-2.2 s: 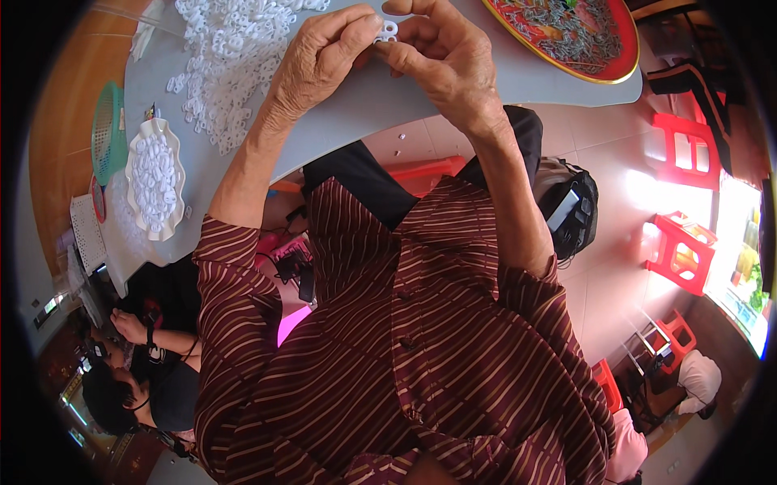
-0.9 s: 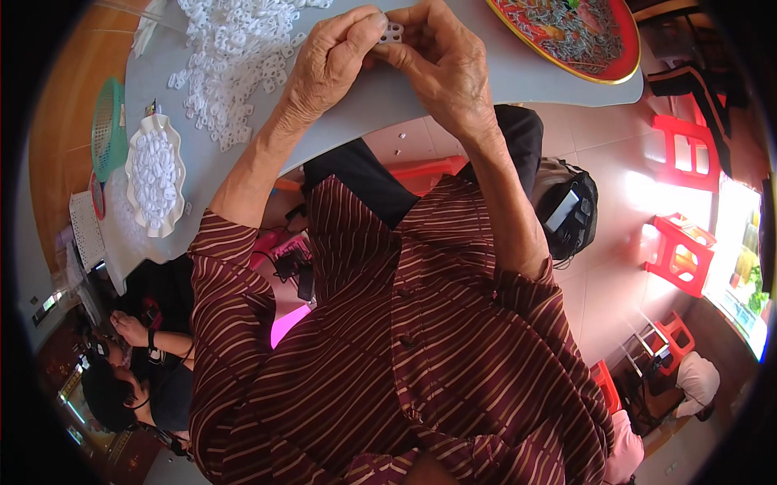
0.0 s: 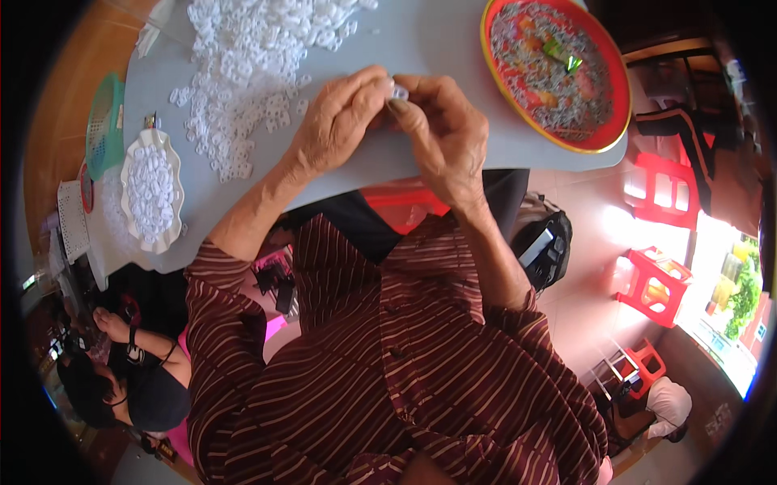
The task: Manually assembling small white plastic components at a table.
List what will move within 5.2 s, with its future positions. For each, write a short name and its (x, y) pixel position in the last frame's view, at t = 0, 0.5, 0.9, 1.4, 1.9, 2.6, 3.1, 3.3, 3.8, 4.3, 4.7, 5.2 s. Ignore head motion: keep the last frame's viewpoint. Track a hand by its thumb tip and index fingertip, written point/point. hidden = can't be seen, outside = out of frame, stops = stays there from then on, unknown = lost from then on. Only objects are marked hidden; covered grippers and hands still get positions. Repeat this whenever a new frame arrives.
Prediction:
white plastic base piece with holes: hidden hidden hidden hidden (363, 38) (363, 33) (367, 41) (365, 39) (382, 65) (393, 66) (396, 68) (397, 74)
small metal spring: hidden (403, 81) (403, 81) (403, 81) (403, 81) (403, 81) (411, 75) (409, 74) (403, 69) (395, 64) (394, 65) (397, 72)
left hand: (385, 84)/(382, 86) (417, 121)/(412, 114) (424, 133)/(417, 123) (425, 132)/(417, 124) (348, 35)/(361, 65) (361, 44)/(374, 49) (354, 43)/(368, 50) (358, 47)/(373, 55) (374, 65)/(380, 79) (390, 72)/(388, 77) (392, 72)/(391, 76) (391, 77)/(394, 82)
right hand: (394, 104)/(398, 88) outside outside (374, 31)/(366, 27) (379, 38)/(373, 29) (384, 26)/(385, 30) (433, 57)/(429, 56) (427, 57)/(425, 51) (413, 64)/(407, 58) (409, 62)/(410, 41) (409, 62)/(411, 44) (406, 67)/(404, 75)

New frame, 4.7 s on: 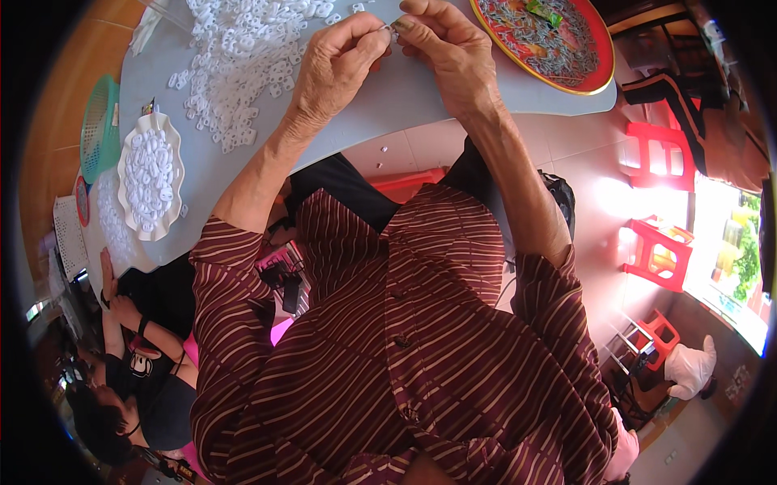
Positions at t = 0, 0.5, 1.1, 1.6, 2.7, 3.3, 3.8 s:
left hand: (386, 34)/(385, 40) (386, 39)/(389, 46) (383, 42)/(386, 48) (377, 38)/(381, 51) (382, 43)/(383, 57) (373, 44)/(385, 45) (376, 37)/(387, 49)
right hand: (402, 24)/(402, 10) (400, 28)/(397, 38) (402, 27)/(397, 36) (403, 28)/(396, 27) (404, 32)/(410, 10) (405, 35)/(394, 24) (404, 26)/(394, 36)

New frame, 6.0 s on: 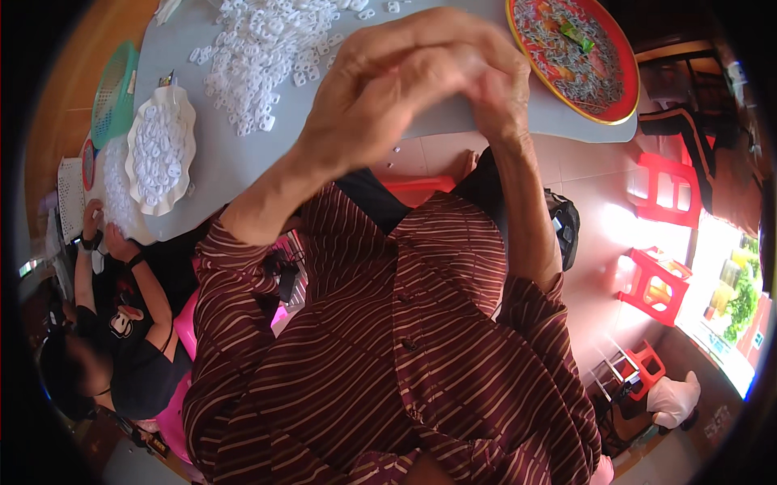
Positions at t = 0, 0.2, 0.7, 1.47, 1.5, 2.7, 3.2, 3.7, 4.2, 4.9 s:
white plastic base piece with holes: hidden (457, 43) (450, 44) (444, 43) (444, 42) (452, 38) (450, 39) (451, 40) (446, 45) (438, 51)
white oval plastic cap piece: hidden (398, 40) (398, 40) hidden hidden (431, 36) (444, 22) (445, 23) (450, 34) (442, 42)
left hand: (453, 44)/(479, 48) (465, 169)/(508, 173) (505, 224)/(533, 228) (387, 37)/(398, 21) (386, 39)/(396, 24) (419, 31)/(427, 34) (432, 21)/(437, 35) (431, 20)/(433, 30) (440, 31)/(434, 41) (432, 34)/(418, 38)
right hand: (451, 41)/(447, 40) (452, 41)/(446, 34) (446, 52)/(440, 44) (443, 48)/(440, 43) (443, 49)/(439, 43) (453, 43)/(450, 33) (447, 48)/(458, 23) (447, 49)/(457, 22) (447, 49)/(457, 24) (431, 59)/(442, 38)

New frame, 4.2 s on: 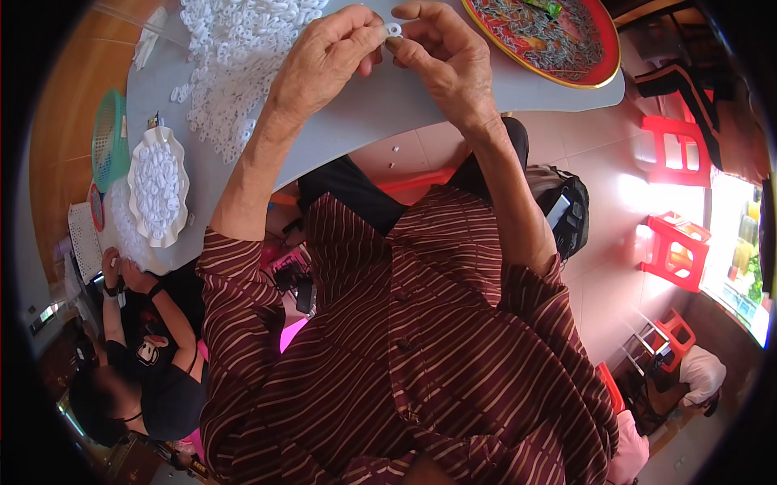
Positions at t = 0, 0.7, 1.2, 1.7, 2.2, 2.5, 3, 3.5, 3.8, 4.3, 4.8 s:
white oval plastic cap piece: (392, 29) (386, 40) (387, 49) (385, 48) (390, 39) (388, 40) (391, 43) (385, 40) stops
left hand: (381, 29)/(382, 40) (374, 35)/(366, 41) (374, 41)/(365, 51) (371, 43)/(365, 50) (373, 37)/(372, 46) (377, 37)/(375, 48) (378, 36)/(379, 43) (372, 40)/(371, 39) (366, 35)/(367, 38) (365, 37)/(369, 43) (359, 33)/(364, 38)
right hand: (394, 44)/(399, 17) (380, 59)/(387, 35) (383, 64)/(389, 49) (380, 61)/(382, 43) (392, 53)/(390, 32) (391, 55)/(387, 30) (390, 58)/(395, 35) (398, 56)/(393, 35) (405, 35)/(397, 35) (406, 34)/(399, 40) (399, 39)/(394, 34)

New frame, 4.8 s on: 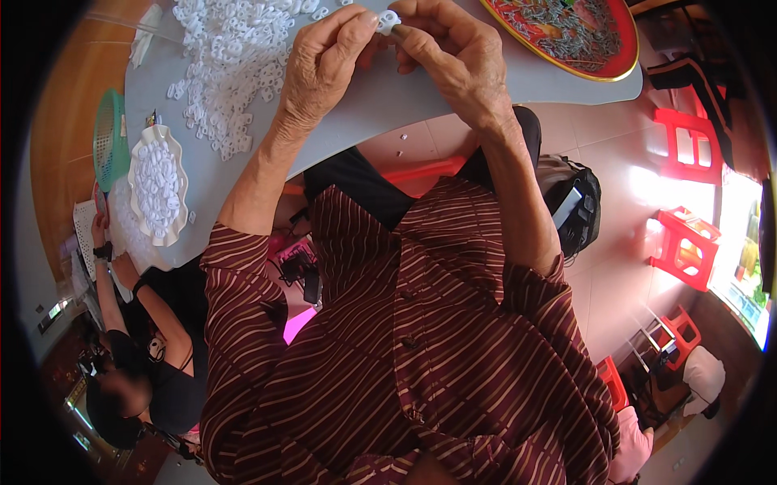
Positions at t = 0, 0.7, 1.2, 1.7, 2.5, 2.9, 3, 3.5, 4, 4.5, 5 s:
left hand: (360, 19)/(365, 24) (375, 16)/(376, 30) (383, 19)/(382, 33) (372, 19)/(374, 40) (371, 19)/(377, 39) (375, 6)/(390, 38) (359, 18)/(374, 48) (398, 24)/(401, 56) (404, 26)/(405, 57) (405, 25)/(403, 56) (408, 30)/(408, 52)
right hand: (402, 24)/(397, 20) (388, 48)/(386, 25) (390, 49)/(389, 30) (390, 44)/(387, 21) (397, 33)/(397, 32) unknown

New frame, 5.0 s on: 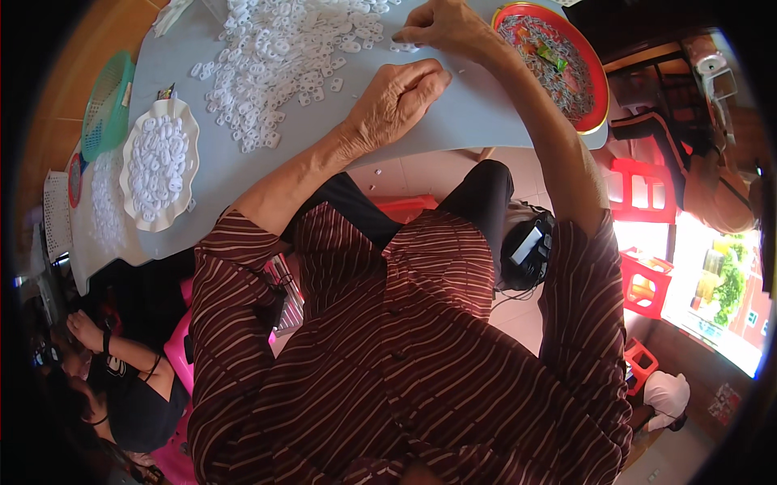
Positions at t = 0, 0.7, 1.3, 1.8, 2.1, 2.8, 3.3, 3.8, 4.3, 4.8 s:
white plastic piece with holes: hidden hidden hidden (424, 52) (421, 50) (416, 62) (424, 65) stops
left hand: (442, 76)/(432, 93) (455, 93)/(445, 104) (438, 72)/(431, 92) (417, 52)/(414, 55) (417, 55)/(416, 57) (413, 56)/(417, 66) (418, 58)/(419, 70) (411, 56)/(415, 71) (418, 59)/(417, 71) (420, 60)/(418, 74)
right hand: (403, 31)/(407, 27) (377, 36)/(379, 31) (405, 16)/(398, 18) (435, 59)/(430, 49) (434, 59)/(427, 56) (529, 50)/(522, 41) (519, 39)/(522, 40) (484, 48)/(482, 42) (441, 58)/(438, 48) (440, 58)/(439, 43)

